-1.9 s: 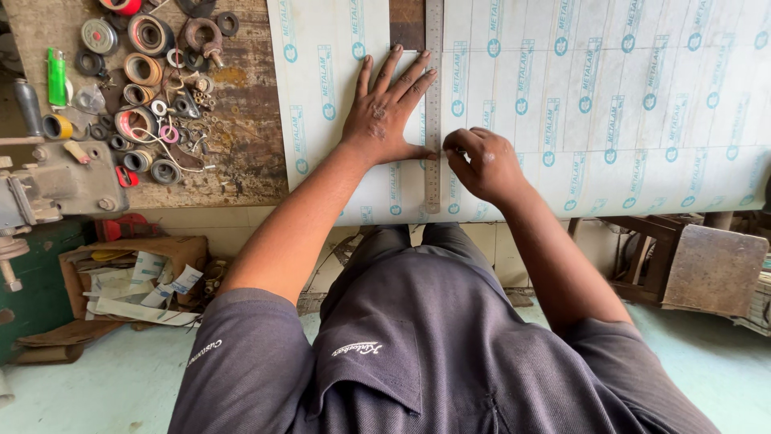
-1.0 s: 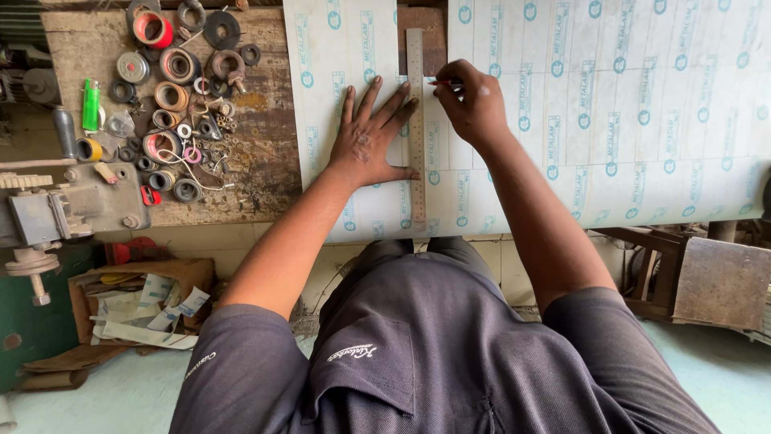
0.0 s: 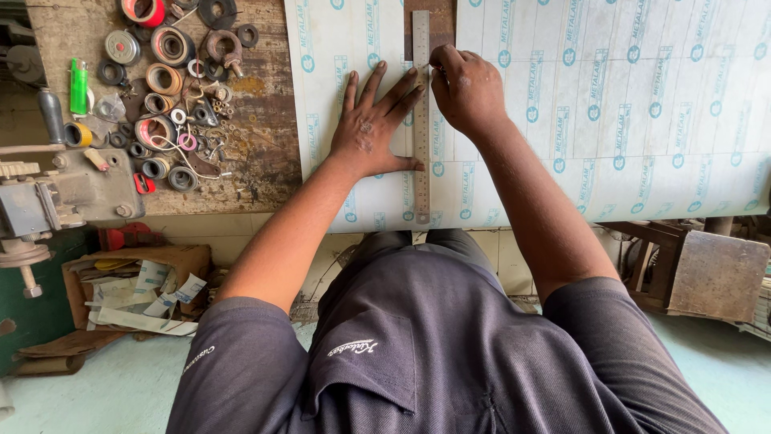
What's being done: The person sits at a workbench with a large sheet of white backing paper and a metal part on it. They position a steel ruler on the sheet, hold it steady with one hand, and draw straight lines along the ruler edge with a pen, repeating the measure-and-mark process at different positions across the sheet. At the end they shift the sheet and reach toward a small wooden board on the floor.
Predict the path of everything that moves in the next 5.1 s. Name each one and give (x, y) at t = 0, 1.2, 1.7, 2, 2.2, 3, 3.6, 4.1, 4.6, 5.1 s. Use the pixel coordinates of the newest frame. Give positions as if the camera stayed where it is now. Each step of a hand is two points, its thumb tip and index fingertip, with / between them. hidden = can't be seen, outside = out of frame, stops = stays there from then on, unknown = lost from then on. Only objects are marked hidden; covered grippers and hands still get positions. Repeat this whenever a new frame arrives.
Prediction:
steel ruler: (422, 117) (423, 118) (422, 117) (401, 123) (376, 138) (359, 134) (362, 136) (363, 128) (338, 82) (261, 107)
red pen: (435, 66) (444, 142) (461, 41) (498, 155) (489, 187) hidden hidden hidden (459, 169) (301, 122)
left hand: (418, 173)/(420, 86) (427, 170)/(426, 82) (429, 164)/(427, 78) (401, 156)/(397, 108) (391, 152)/(370, 118) (377, 170)/(345, 159) (370, 175)/(342, 154) (368, 168)/(350, 146) (358, 131)/(335, 106) (288, 169)/(269, 151)
right hand: (439, 69)/(440, 65) (444, 141)/(445, 135) (462, 43)/(463, 35) (507, 148)/(501, 141) (493, 188)/(487, 174) outside outside (753, 400)/(757, 386) (455, 176)/(457, 164) (311, 125)/(300, 118)

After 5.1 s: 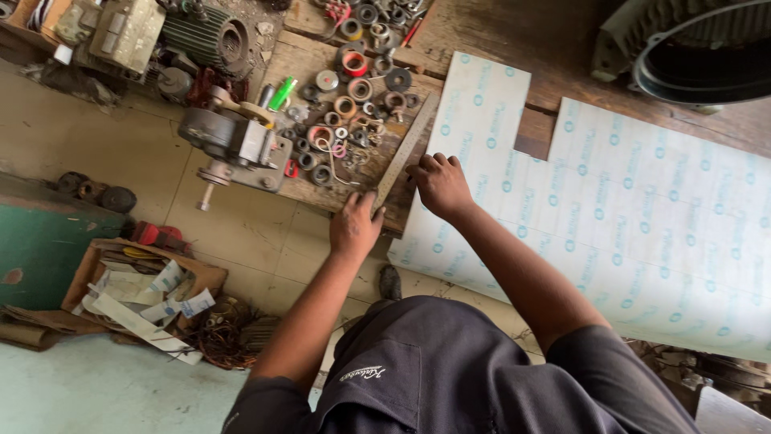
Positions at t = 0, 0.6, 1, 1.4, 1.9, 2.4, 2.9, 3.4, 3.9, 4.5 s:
red pen: (412, 176) (404, 138) (408, 144) (386, 139) (381, 145) stops
dark flanged metal part: outside outside outside outside outside outside outside (769, 322) (721, 271) (445, 193)
left hand: (383, 208)/(374, 190) (384, 201)/(373, 182) (403, 164)/(402, 145) (379, 143)/(376, 132) (468, 216)/(467, 199) (563, 301)/(554, 258) (564, 309)/(543, 252) (565, 306)/(548, 246) (572, 307)/(561, 248) (584, 322)/(568, 268)
right hand: (417, 181)/(411, 174) (429, 183)/(423, 163) (497, 264)/(497, 255) (535, 299)/(536, 293) (570, 289)/(574, 284) (746, 326)/outside (766, 320)/outside (728, 312)/outside (669, 268)/(696, 240) (436, 212)/(427, 161)

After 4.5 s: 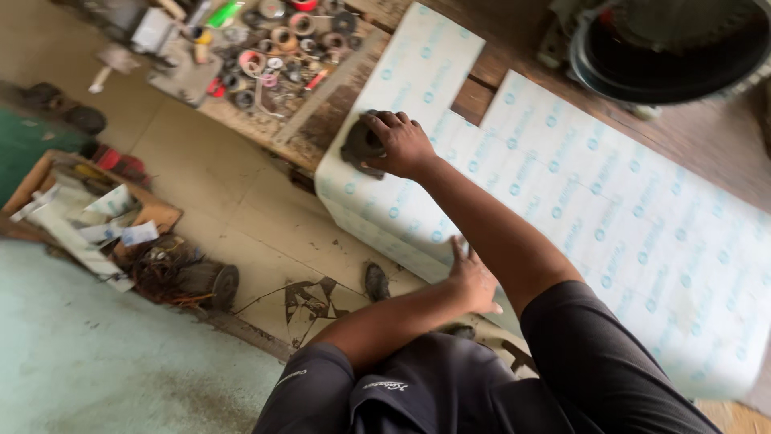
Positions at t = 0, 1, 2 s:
dark flanged metal part: (367, 142) (411, 191) hidden
left hand: (498, 312)/(496, 259) (482, 270)/(450, 205) (448, 225)/(427, 171)
right hand: (365, 168)/(364, 114) outside outside

